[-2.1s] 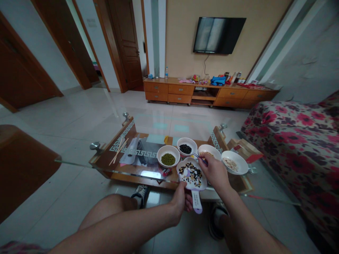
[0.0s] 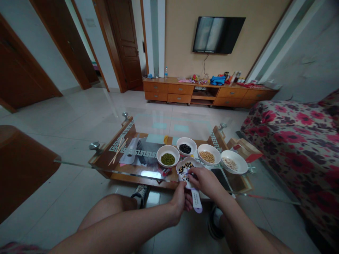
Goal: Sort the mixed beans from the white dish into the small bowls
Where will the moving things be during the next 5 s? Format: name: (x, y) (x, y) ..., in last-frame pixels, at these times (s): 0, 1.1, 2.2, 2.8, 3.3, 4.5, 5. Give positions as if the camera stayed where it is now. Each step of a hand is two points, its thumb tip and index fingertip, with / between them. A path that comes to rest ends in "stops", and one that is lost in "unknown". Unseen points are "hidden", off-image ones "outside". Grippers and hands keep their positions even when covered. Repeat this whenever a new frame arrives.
small purple-handled utensil: (188, 174) (199, 151) (190, 175) stops
right hand: (189, 175)/(189, 176) (199, 152)/(199, 152) (192, 177)/(192, 177) stops

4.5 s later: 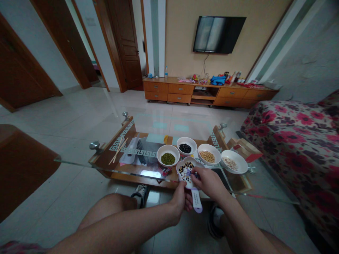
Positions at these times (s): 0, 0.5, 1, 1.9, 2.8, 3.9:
small purple-handled utensil: (192, 173) (191, 174) (191, 173) (215, 157) (189, 176) (192, 171)
right hand: (192, 175)/(192, 175) (192, 176)/(192, 176) (192, 175)/(192, 176) (215, 159)/(216, 159) (190, 177)/(189, 177) (193, 172)/(191, 173)

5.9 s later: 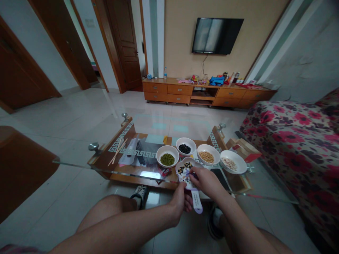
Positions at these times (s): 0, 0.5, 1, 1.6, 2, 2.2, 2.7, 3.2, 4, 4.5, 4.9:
small purple-handled utensil: (190, 174) (190, 174) (190, 172) (194, 157) (196, 155) (197, 156) (196, 168) (197, 171) (198, 167) (214, 156) (202, 163)
right hand: (191, 175)/(190, 175) (190, 175)/(190, 175) (191, 173)/(190, 173) (194, 157)/(194, 157) (195, 156)/(196, 157) (197, 158)/(198, 158) (199, 169)/(199, 170) (199, 172)/(200, 173) (200, 167)/(200, 168) (214, 158)/(217, 159) (204, 164)/(204, 165)

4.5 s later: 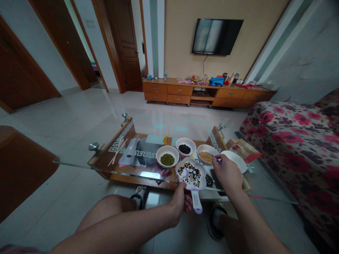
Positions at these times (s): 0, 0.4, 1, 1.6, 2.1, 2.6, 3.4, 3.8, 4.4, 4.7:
small purple-handled utensil: (213, 157) (202, 163) (202, 169) (201, 170) (200, 169) (200, 169) (212, 158) (201, 164) (199, 171) (199, 171)
right hand: (214, 158)/(216, 159) (204, 164)/(204, 165) (204, 169)/(205, 170) (204, 171)/(205, 172) (203, 171)/(204, 172) (202, 170)/(203, 171) (212, 160)/(214, 160) (202, 165)/(203, 167) (202, 172)/(203, 173) (201, 172)/(202, 174)

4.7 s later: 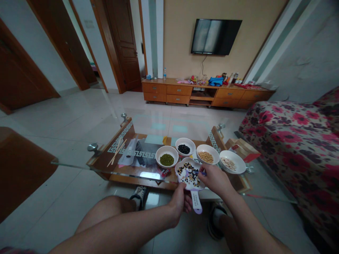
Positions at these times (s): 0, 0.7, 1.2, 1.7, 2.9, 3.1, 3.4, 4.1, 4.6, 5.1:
small purple-handled utensil: (199, 171) (198, 171) (198, 170) (199, 171) (200, 171) (199, 171) (199, 171) (199, 170) (195, 157) (193, 150)
right hand: (200, 172)/(202, 174) (200, 172)/(200, 173) (200, 172)/(200, 173) (201, 172)/(202, 173) (201, 173)/(202, 174) (201, 173)/(201, 174) (201, 173)/(202, 174) (201, 172)/(201, 174) (196, 157)/(195, 159) (193, 150)/(193, 152)

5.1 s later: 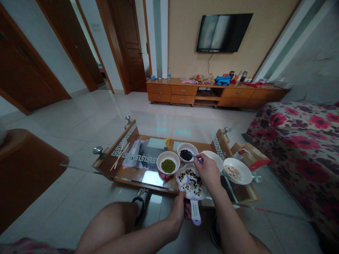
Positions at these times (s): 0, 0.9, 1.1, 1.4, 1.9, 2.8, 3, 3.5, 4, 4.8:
small purple-handled utensil: (195, 157) (198, 165) (196, 175) (203, 181) (203, 179) (198, 185) (197, 185) (197, 184) (204, 178) (204, 181)
right hand: (195, 158)/(196, 159) (198, 165)/(198, 166) (197, 175)/(197, 175) (204, 183)/(206, 184) (202, 180)/(203, 182) (199, 187)/(199, 186) (199, 187)/(198, 186) (199, 186)/(198, 186) (203, 179)/(204, 179) (205, 183)/(207, 184)

